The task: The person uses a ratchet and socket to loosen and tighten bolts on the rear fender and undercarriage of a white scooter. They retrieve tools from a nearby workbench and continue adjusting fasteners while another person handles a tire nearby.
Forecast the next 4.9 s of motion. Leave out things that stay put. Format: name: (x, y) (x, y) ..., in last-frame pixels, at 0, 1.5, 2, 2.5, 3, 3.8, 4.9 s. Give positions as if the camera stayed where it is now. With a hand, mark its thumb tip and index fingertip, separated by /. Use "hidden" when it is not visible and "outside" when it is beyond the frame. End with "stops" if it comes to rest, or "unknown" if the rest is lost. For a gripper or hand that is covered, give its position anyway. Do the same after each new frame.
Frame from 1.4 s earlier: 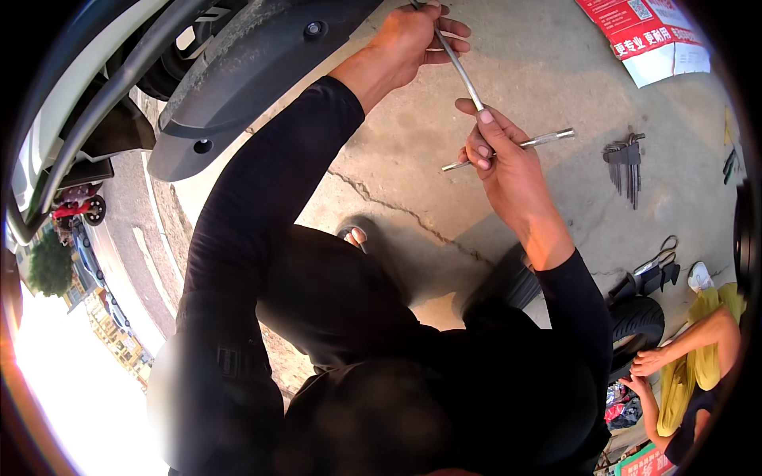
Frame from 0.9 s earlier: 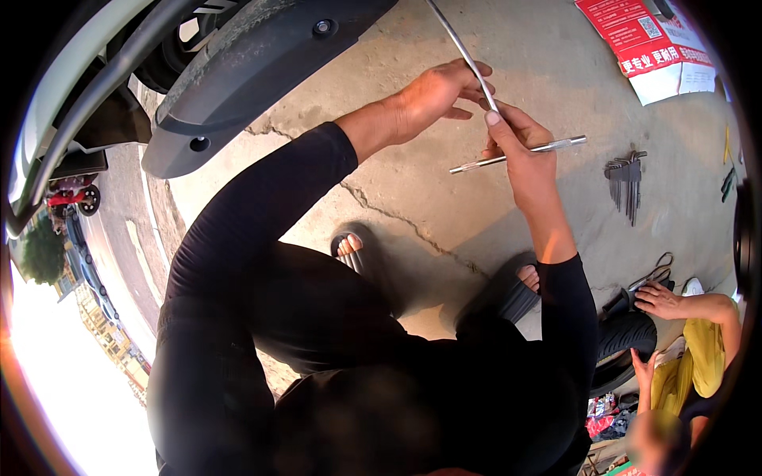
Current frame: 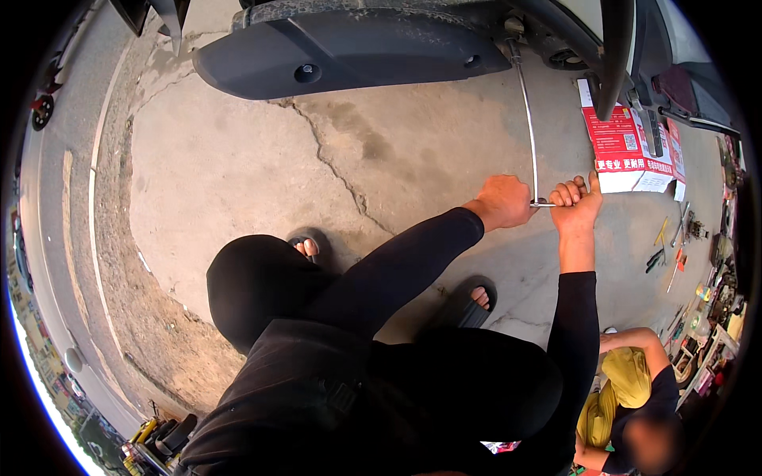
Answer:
T-handle socket wrench: (530, 129) (544, 140) (522, 157) (554, 235) (631, 258) (631, 258) hidden
left hand: (532, 206)/(513, 206) (540, 212)/(525, 213) (546, 226)/(528, 227) (516, 298)/(527, 270) (558, 284)/(519, 320) (689, 312)/(675, 280) (725, 293)/(724, 293)
right hand: (597, 171)/(579, 182) (598, 191)/(592, 206) (581, 174)/(582, 192) (581, 265)/(569, 278) (549, 306)/(498, 302) (635, 376)/(625, 376) (686, 387)/(683, 385)

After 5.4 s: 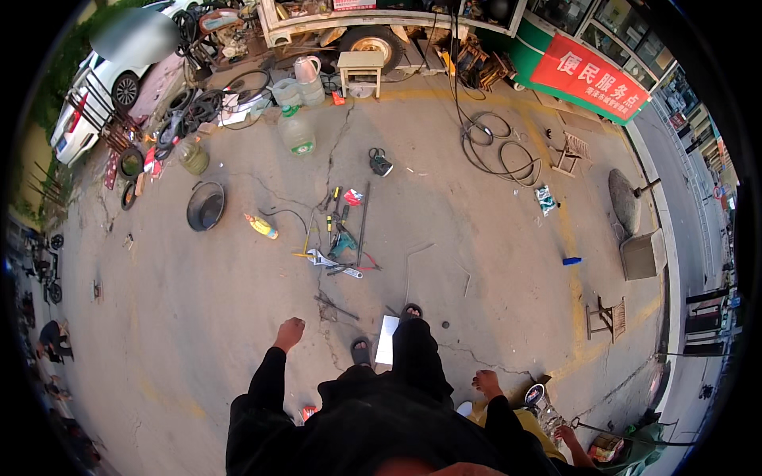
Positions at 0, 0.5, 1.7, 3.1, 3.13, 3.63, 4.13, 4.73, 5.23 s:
dark steel socket: hidden hidden hidden (395, 15) (394, 12) outside outside (411, 2) (414, 4)
left hand: (299, 325)/(300, 330) (317, 248)/(312, 254) (385, 80)/(384, 87) (421, 20)/(420, 24) (419, 18)/(417, 22) outside outside (410, 1)/(411, 5) (413, 3)/(414, 7)
right hand: (474, 371)/(470, 376) (474, 214)/(472, 218) (462, 57)/(464, 61) (394, 15)/(393, 17) (394, 12)/(393, 14) outside outside (411, 22)/(414, 25) (405, 19)/(407, 19)

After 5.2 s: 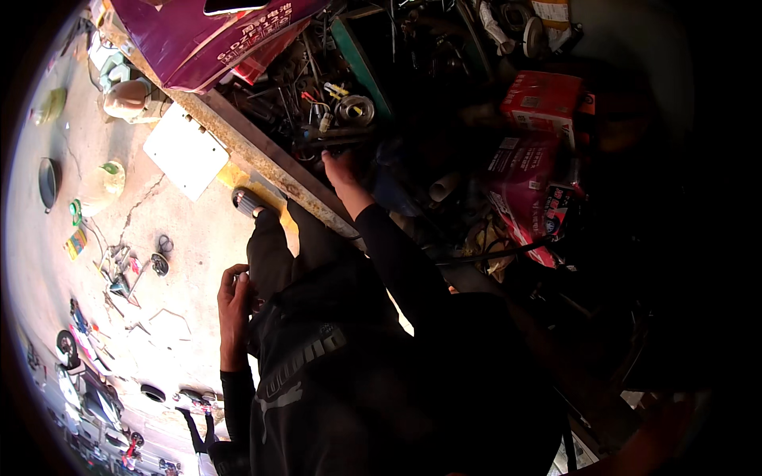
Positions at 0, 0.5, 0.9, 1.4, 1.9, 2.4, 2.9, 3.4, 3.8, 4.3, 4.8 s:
ratchet wrench: hidden hidden hidden hidden hidden (434, 72) (349, 190) (265, 269) (271, 382) (306, 385) (241, 309)
dark steel socket: (242, 281) (251, 280) (257, 280) (259, 280) (257, 274) (274, 244) hidden hidden hidden hidden hidden
long grey socket: hidden hidden hidden hidden hidden (455, 75) (404, 170) (296, 245) hidden hidden hidden
left hand: (243, 274)/(249, 268) (244, 273)/(249, 269) (260, 275)/(264, 273) (263, 272)/(265, 270) (271, 272)/(267, 271) (285, 243)/(283, 237) (306, 137)/(324, 138) (249, 263)/(276, 251) (277, 393)/(277, 364) (300, 401)/(303, 380) (256, 313)/(243, 301)
right hand: (327, 149)/(339, 144) (318, 134)/(320, 110) (416, 45)/(425, 30) (439, 58)/(428, 48) (425, 36)/(434, 31) (466, 74)/(467, 54) (379, 169)/(390, 148) (291, 266)/(286, 238) (312, 385)/(305, 361) (356, 341)/(356, 326) (449, 59)/(447, 64)

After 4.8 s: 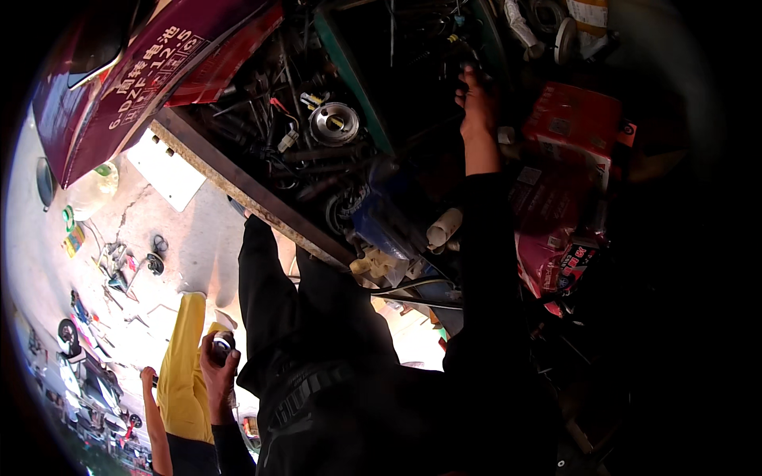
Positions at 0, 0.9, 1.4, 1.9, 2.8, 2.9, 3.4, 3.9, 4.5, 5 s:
ratchet wrench: (220, 346) (232, 373) (225, 372) (219, 367) (235, 364) (235, 361) (243, 363) (239, 356) (237, 333) (204, 348)
chrome extension bar: hidden hidden hidden hidden hidden hidden hidden hidden (333, 164) (198, 297)
dark deep socket: hidden hidden hidden hidden (396, 66) (340, 131) hidden hidden hidden (223, 315)
left hand: (234, 352)/(223, 337) (245, 376)/(232, 376) (241, 373)/(228, 373) (238, 372)/(222, 371) (248, 367)/(237, 369) (247, 364)/(236, 366) (255, 363)/(245, 366) (251, 356)/(242, 359) (248, 325)/(241, 328) (208, 349)/(204, 323)
right hand: (467, 64)/(465, 70) (449, 92)/(448, 82) (396, 46)/(389, 26) (387, 34)/(398, 31) (374, 76)/(374, 66) (339, 130)/(330, 117) (327, 153)/(315, 144) (311, 135)/(304, 127) (346, 149)/(343, 135) (219, 326)/(225, 315)

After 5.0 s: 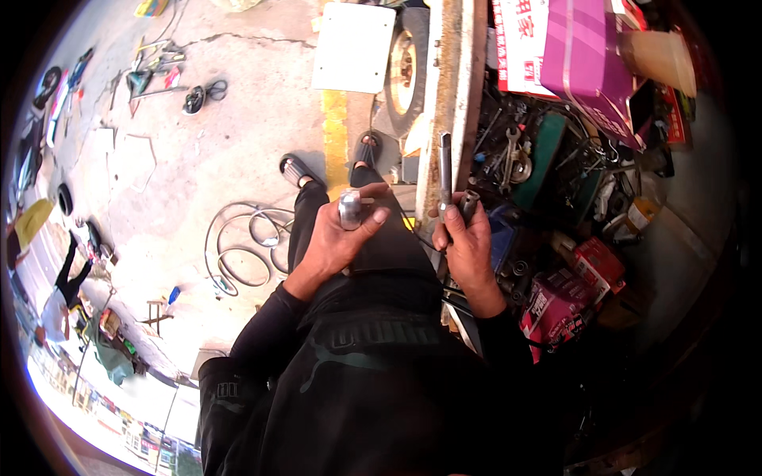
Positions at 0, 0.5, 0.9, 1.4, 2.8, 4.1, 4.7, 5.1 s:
ratchet wrench: (350, 209) (168, 315) (137, 341) (90, 317) (37, 280) hidden hidden hidden
chrome extension bar: (446, 173) (160, 283) (125, 317) (77, 294) (32, 262) hidden hidden hidden
dark deep socket: (468, 205) (203, 288) (115, 301) (63, 272) (29, 251) hidden hidden hidden
left hand: (380, 214)/(381, 190) (180, 304)/(162, 278) (142, 335)/(129, 318) (89, 312)/(80, 297) (35, 273)/(31, 265) unknown
right hand: (450, 208)/(448, 204) (197, 293)/(183, 275) (127, 311)/(106, 295) (65, 285)/(71, 278) (28, 259)/(33, 255) unknown

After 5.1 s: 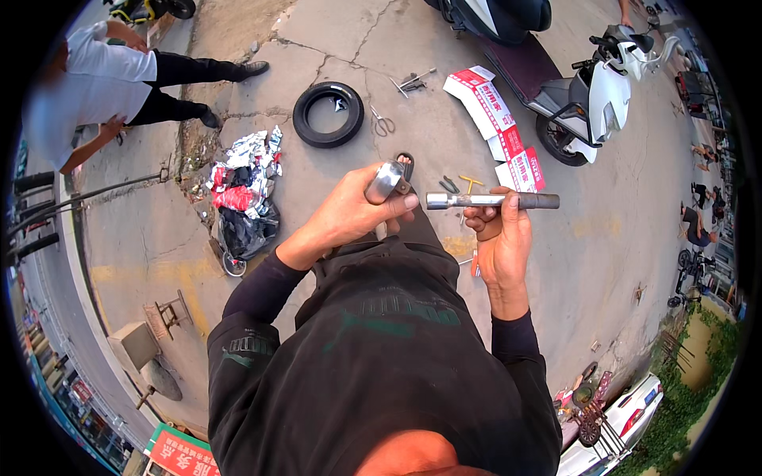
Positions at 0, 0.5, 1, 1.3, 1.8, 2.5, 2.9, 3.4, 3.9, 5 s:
ratchet wrench: (383, 189) (395, 42) outside outside outside outside outside (379, 2) (395, 19) (410, 20)
chrome extension bar: (458, 201) (435, 32) outside outside outside outside outside (400, 19) (422, 28) (434, 22)
dark deep socket: (530, 201) (477, 23) outside outside outside outside outside (412, 19) (432, 24) (439, 18)
left hand: (412, 202)/(406, 193) (392, 8)/(411, 29) outside outside outside outside outside outside (386, 14)/(390, 15) (404, 15)/(405, 13)
right hand: (514, 193)/(490, 190) (473, 30)/(457, 40) outside outside outside outside outside (395, 16)/(394, 20) (417, 27)/(417, 30) (431, 27)/(430, 29)

